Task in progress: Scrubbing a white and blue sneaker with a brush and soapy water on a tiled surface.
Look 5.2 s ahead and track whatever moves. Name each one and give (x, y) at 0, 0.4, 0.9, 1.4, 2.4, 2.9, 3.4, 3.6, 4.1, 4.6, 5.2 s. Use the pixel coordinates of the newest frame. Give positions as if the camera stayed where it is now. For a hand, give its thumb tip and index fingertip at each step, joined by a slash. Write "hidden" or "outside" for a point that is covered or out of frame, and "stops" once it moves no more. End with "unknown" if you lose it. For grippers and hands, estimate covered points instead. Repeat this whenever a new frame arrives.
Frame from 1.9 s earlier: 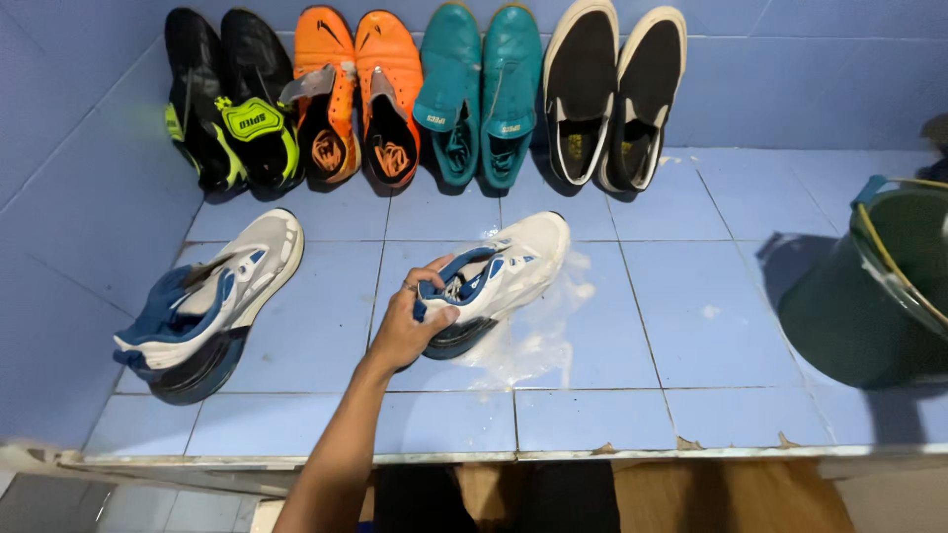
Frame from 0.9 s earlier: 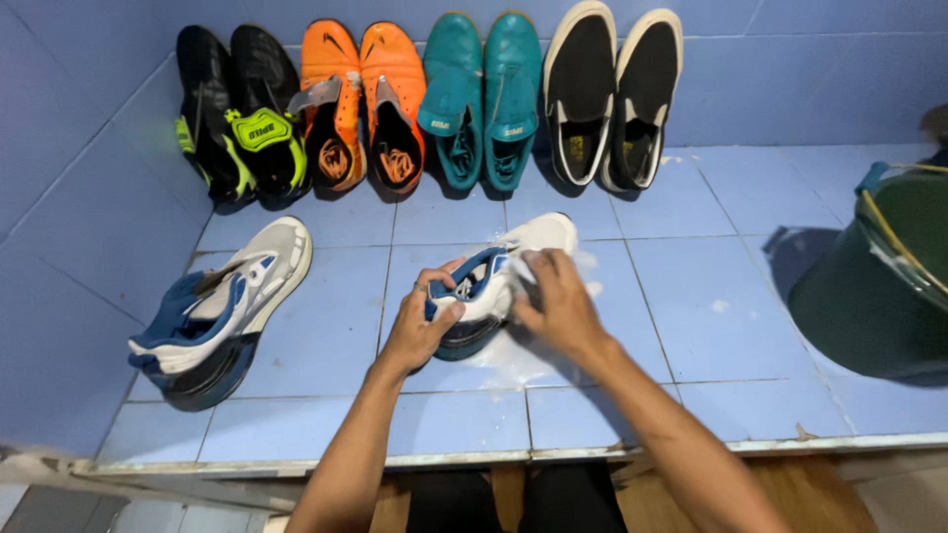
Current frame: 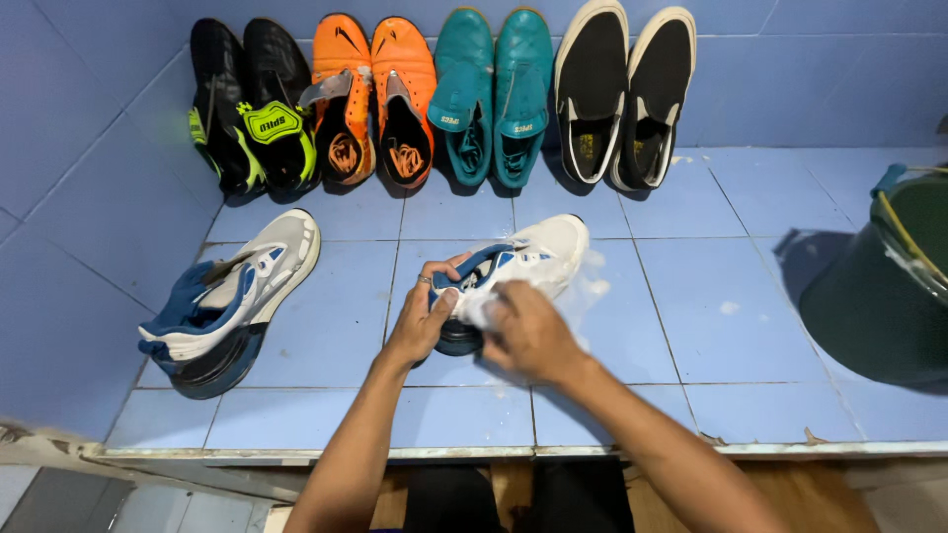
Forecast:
soapy scrub brush: (480, 309) (481, 318) (484, 331) (501, 317) (509, 314) (539, 279) (527, 304) (525, 289) (539, 280) (510, 322) (504, 323)
right hand: (480, 334)/(491, 309) (489, 347)/(488, 332) (484, 353)/(483, 342) (497, 334)/(510, 320) (504, 335)/(510, 307) (530, 298)/(542, 267) (515, 335)/(525, 293) (512, 312)/(527, 275) (530, 302)/(546, 263) (501, 343)/(511, 308) (486, 348)/(500, 307)

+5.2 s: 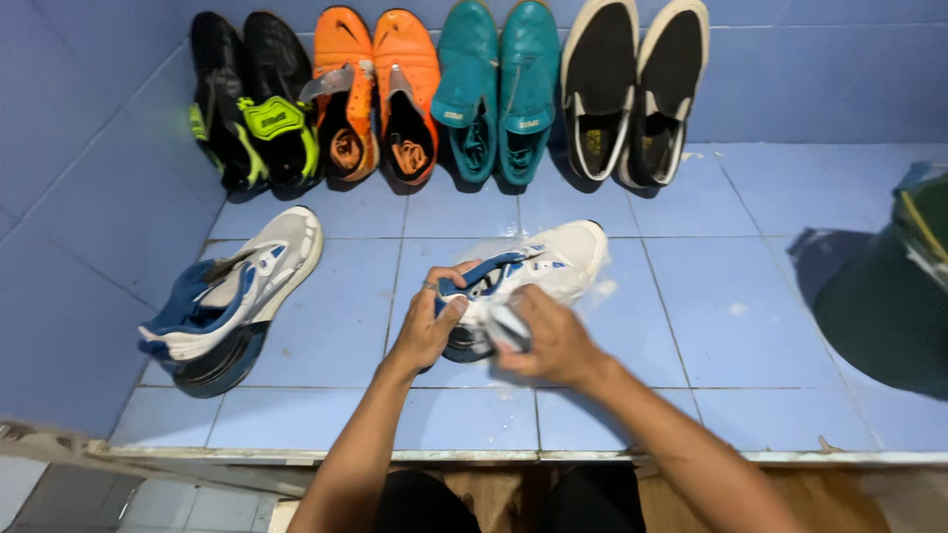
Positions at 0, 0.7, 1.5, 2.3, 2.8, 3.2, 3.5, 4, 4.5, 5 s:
white and blue sneaker: (521, 283) (518, 284) (513, 290) (498, 296) (490, 290) stops
soapy scrub brush: (508, 326) (506, 329) (522, 350) (548, 337) (548, 350) (554, 334) (551, 330) (548, 352) (545, 363) (537, 368)
left hand: (469, 297)/(465, 286) (472, 297)/(468, 286) (461, 324)/(473, 308) (501, 352)/(494, 337) (506, 347)/(496, 337) stops
right hand: (490, 351)/(504, 309) (501, 349)/(510, 330) (512, 371)/(520, 340) (542, 355)/(562, 317) (539, 375)/(552, 341) (540, 351)/(555, 323) (538, 348)/(557, 323) (546, 379)/(562, 358) (547, 388)/(561, 373) (549, 399)/(550, 382)

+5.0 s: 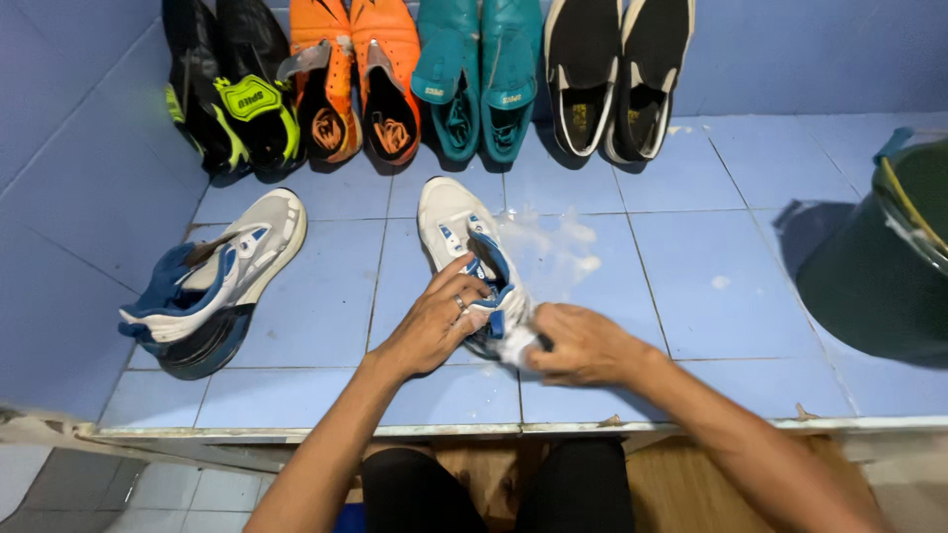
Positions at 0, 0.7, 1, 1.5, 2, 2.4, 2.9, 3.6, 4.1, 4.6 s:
white and blue sneaker: (471, 265) (468, 267) (465, 267) (449, 261) (438, 266) (436, 265) (439, 265) stops
soapy scrub brush: (521, 343) (516, 345) (513, 349) (516, 336) (547, 301) (520, 323) (534, 305) (553, 285) (552, 296) (514, 308)
left hand: (489, 317)/(483, 315) (491, 317)/(486, 313) (492, 315)/(489, 308) (507, 302)/(496, 288) (480, 299)/(480, 278) (484, 294)/(482, 277) (483, 292)/(483, 276) (487, 280)/(486, 265) (493, 275)/(484, 258) (498, 274)/(490, 254)
right hand: (533, 374)/(534, 357) (521, 361)/(522, 354) (520, 370)/(521, 361) (522, 353)/(524, 346) (554, 324)/(555, 308) (523, 344)/(528, 333) (529, 330)/(538, 315) (552, 310)/(560, 291) (553, 320)/(559, 306) (520, 333)/(524, 317)

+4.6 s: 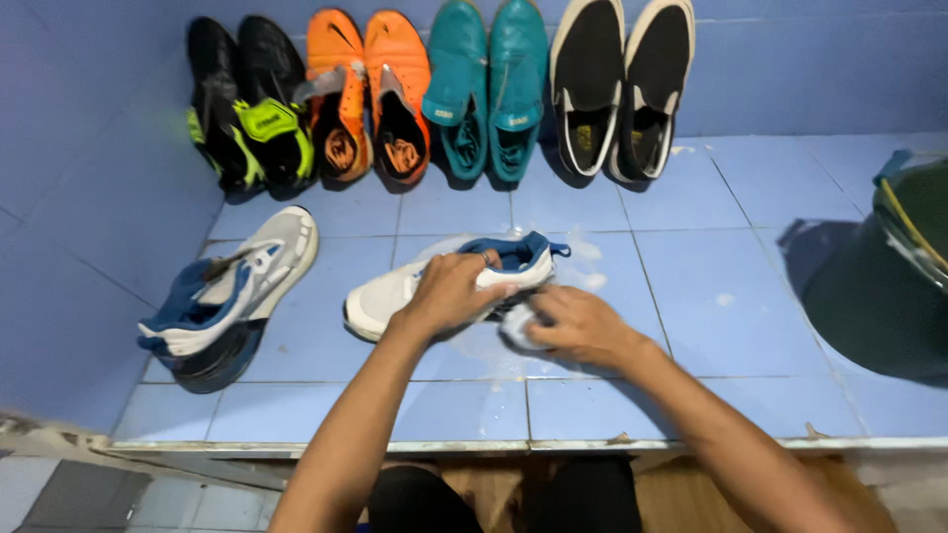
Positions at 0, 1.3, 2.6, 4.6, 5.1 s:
soapy scrub brush: (521, 324) (536, 302) (522, 298) hidden hidden
left hand: (506, 290)/(497, 271) (484, 279)/(479, 259) (486, 279)/(480, 261) stops
right hand: (527, 349)/(531, 333) (523, 319)/(537, 277) (508, 313)/(520, 271) unknown

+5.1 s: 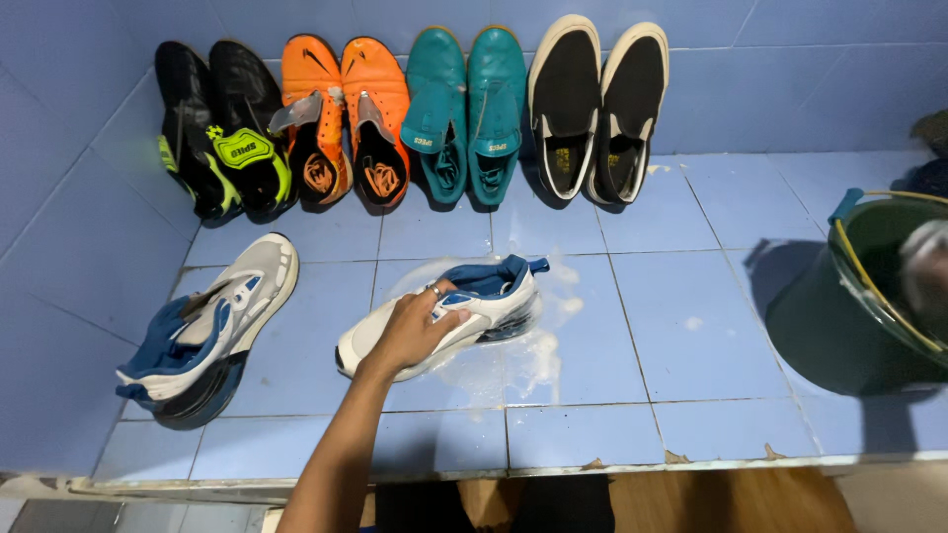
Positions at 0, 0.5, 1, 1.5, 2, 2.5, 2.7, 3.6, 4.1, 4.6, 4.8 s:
soapy scrub brush: hidden outside (544, 297) (546, 299) (546, 299) (524, 321) (516, 328) (513, 317) (493, 336) (485, 329) (521, 312)

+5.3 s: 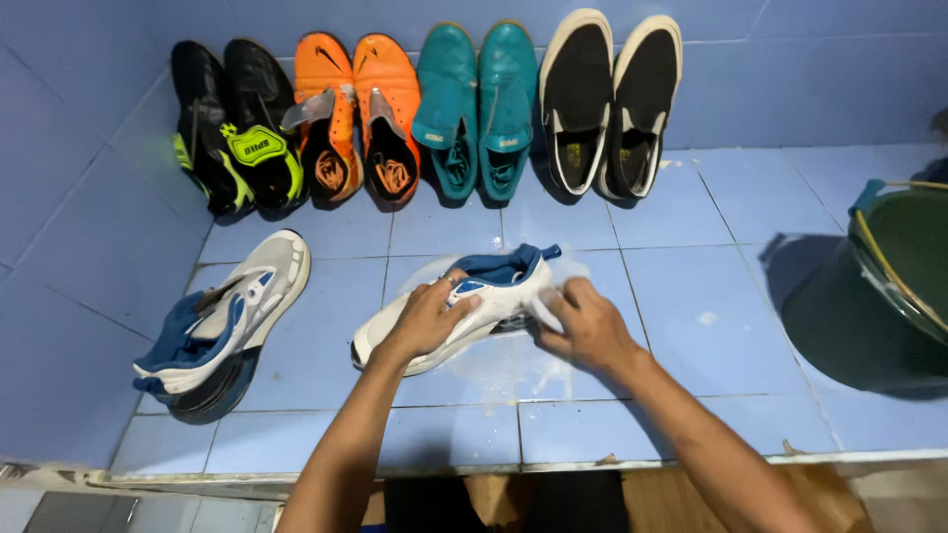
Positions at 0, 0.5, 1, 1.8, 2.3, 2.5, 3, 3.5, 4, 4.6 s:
soapy scrub brush: (545, 306) (536, 323) (495, 343) (550, 315) (549, 314) (521, 322) (538, 303) (550, 307) (535, 315) (552, 293)
right hand: (530, 333)/(542, 305) (531, 342)/(528, 321) (499, 353)/(497, 342) (537, 333)/(534, 326) (542, 328)/(536, 311) (522, 340)/(515, 318) (525, 327)/(524, 300) (532, 325)/(534, 303) (527, 327)/(535, 302) (538, 308)/(546, 284)

